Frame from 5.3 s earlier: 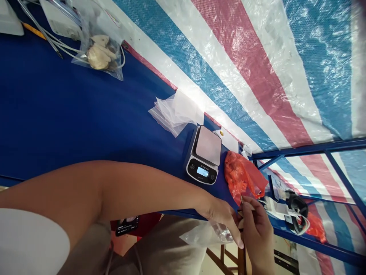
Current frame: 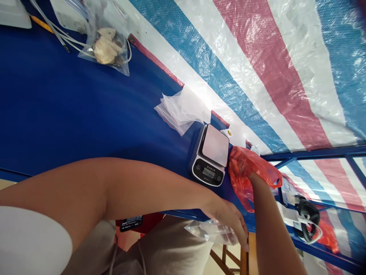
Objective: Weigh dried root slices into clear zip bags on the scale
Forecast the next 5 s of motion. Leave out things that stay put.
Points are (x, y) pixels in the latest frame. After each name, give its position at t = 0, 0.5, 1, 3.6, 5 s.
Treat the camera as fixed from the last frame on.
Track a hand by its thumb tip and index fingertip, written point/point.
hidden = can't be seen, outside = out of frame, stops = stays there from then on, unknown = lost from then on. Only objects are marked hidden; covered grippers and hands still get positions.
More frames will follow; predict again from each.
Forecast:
clear zip bag: (210, 231) (211, 232) (212, 232) (263, 201) (223, 145)
left hand: (241, 262)/(247, 242) (240, 261)/(247, 243) (242, 262)/(247, 242) (257, 191)/(253, 221) (235, 228)/(242, 227)

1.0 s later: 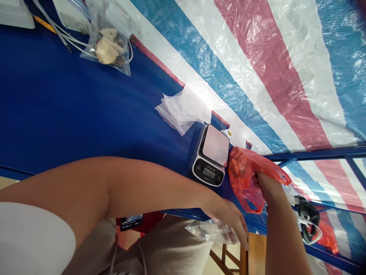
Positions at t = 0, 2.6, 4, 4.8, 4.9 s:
clear zip bag: (212, 231) (263, 201) (223, 145) stops
small dried root pieces: hidden hidden (241, 212) (250, 191) (252, 174)
left hand: (242, 261)/(246, 241) (256, 191)/(252, 220) (235, 228)/(241, 227) (239, 228)/(241, 224) (240, 225)/(241, 223)
right hand: (251, 163)/(251, 168) (295, 195)/(287, 188) (245, 206)/(249, 200) (250, 186)/(247, 187) (255, 171)/(252, 173)

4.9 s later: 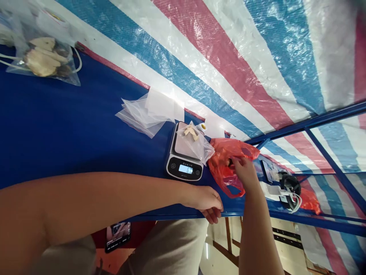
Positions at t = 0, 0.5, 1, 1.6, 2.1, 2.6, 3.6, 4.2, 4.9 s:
red plastic bag: (229, 160) (237, 163) (239, 167) (248, 162) stops
handful of dried root slices: hidden hidden hidden (217, 146) (231, 154) (203, 139) (196, 146) (196, 146) hidden
left hand: (222, 214)/(222, 212) (234, 188)/(234, 174) (221, 173)/(217, 165) (224, 159)/(226, 151) (165, 114)/(166, 111) (167, 118)/(168, 118) (170, 114)/(153, 122) (174, 118)/(172, 106) (195, 136)/(198, 125)
right hand: (233, 159)/(231, 161) (234, 147)/(224, 146) unknown

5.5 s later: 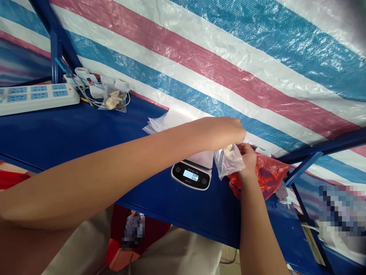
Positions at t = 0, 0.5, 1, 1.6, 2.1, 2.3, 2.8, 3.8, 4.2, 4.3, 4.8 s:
clear zip bag: (229, 159) (226, 154) (229, 145) (200, 146) (200, 146) (200, 146) (200, 146) (212, 153) (211, 153) (212, 146) (205, 135)
handful of dried root slices: hidden hidden hidden (234, 151) (229, 147) (226, 152) (228, 148) (215, 153) (208, 151) (206, 150) (191, 145)
left hand: (219, 144)/(222, 149) (224, 140)/(229, 143) (227, 135)/(230, 136) (187, 120)/(188, 124) (174, 119)/(173, 127) (174, 119)/(172, 127) (175, 121)/(174, 126) (215, 163)/(218, 146) (219, 156)/(223, 141) (218, 157)/(226, 130) (183, 113)/(187, 122)
right hand: (231, 147)/(235, 146) (236, 146)/(238, 146) (240, 145)/(241, 145) (232, 143)/(232, 145) (227, 148)/(233, 145) (226, 148)/(230, 147) (229, 146)/(229, 145) (217, 149)/(219, 151) (210, 146)/(210, 147) (209, 141)/(210, 144) (220, 110)/(225, 123)

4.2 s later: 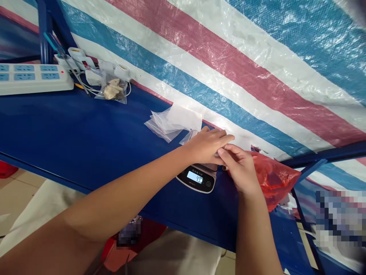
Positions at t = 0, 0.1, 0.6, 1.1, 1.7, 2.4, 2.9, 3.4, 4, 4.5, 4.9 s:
clear zip bag: (217, 155) (220, 148) (218, 137) (215, 138) (215, 144) (215, 144) (218, 142) (213, 150) (211, 151) (211, 151) (209, 147)
handful of dried root slices: (216, 153) (214, 152) (202, 148) (203, 139) (205, 138) (203, 141) (206, 142) (205, 148) stops
left hand: (226, 159)/(231, 143) (226, 161)/(237, 132) (193, 110)/(195, 121) (209, 125)/(205, 126) (208, 130)/(204, 126) (212, 139)/(209, 135) (210, 138)/(204, 132) (192, 125)/(186, 123) (185, 119)/(173, 125) (185, 119)/(184, 105) (184, 119)/(185, 109)
right hand: (219, 149)/(218, 149) (220, 144)/(219, 146) (245, 112)/(246, 126) (243, 127)/(243, 136) (238, 145)/(236, 152) (239, 143)/(237, 153) (238, 141)/(236, 152) (248, 155)/(244, 161) (245, 143)/(255, 159) (248, 140)/(249, 156) (222, 146)/(222, 154)

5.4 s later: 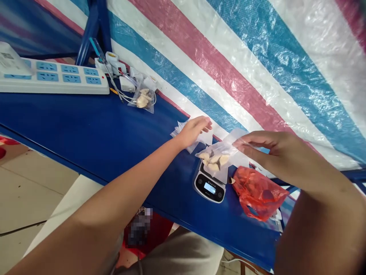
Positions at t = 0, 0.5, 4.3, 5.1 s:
clear zip bag: (220, 156) (193, 155) (148, 101) (148, 101)
handful of dried root slices: (216, 163) (188, 161) (148, 108) (148, 108)
left hand: (210, 123)/(214, 128) (209, 150)/(202, 151) outside outside
right hand: (237, 147)/(232, 147) (209, 154)/(213, 139) unknown

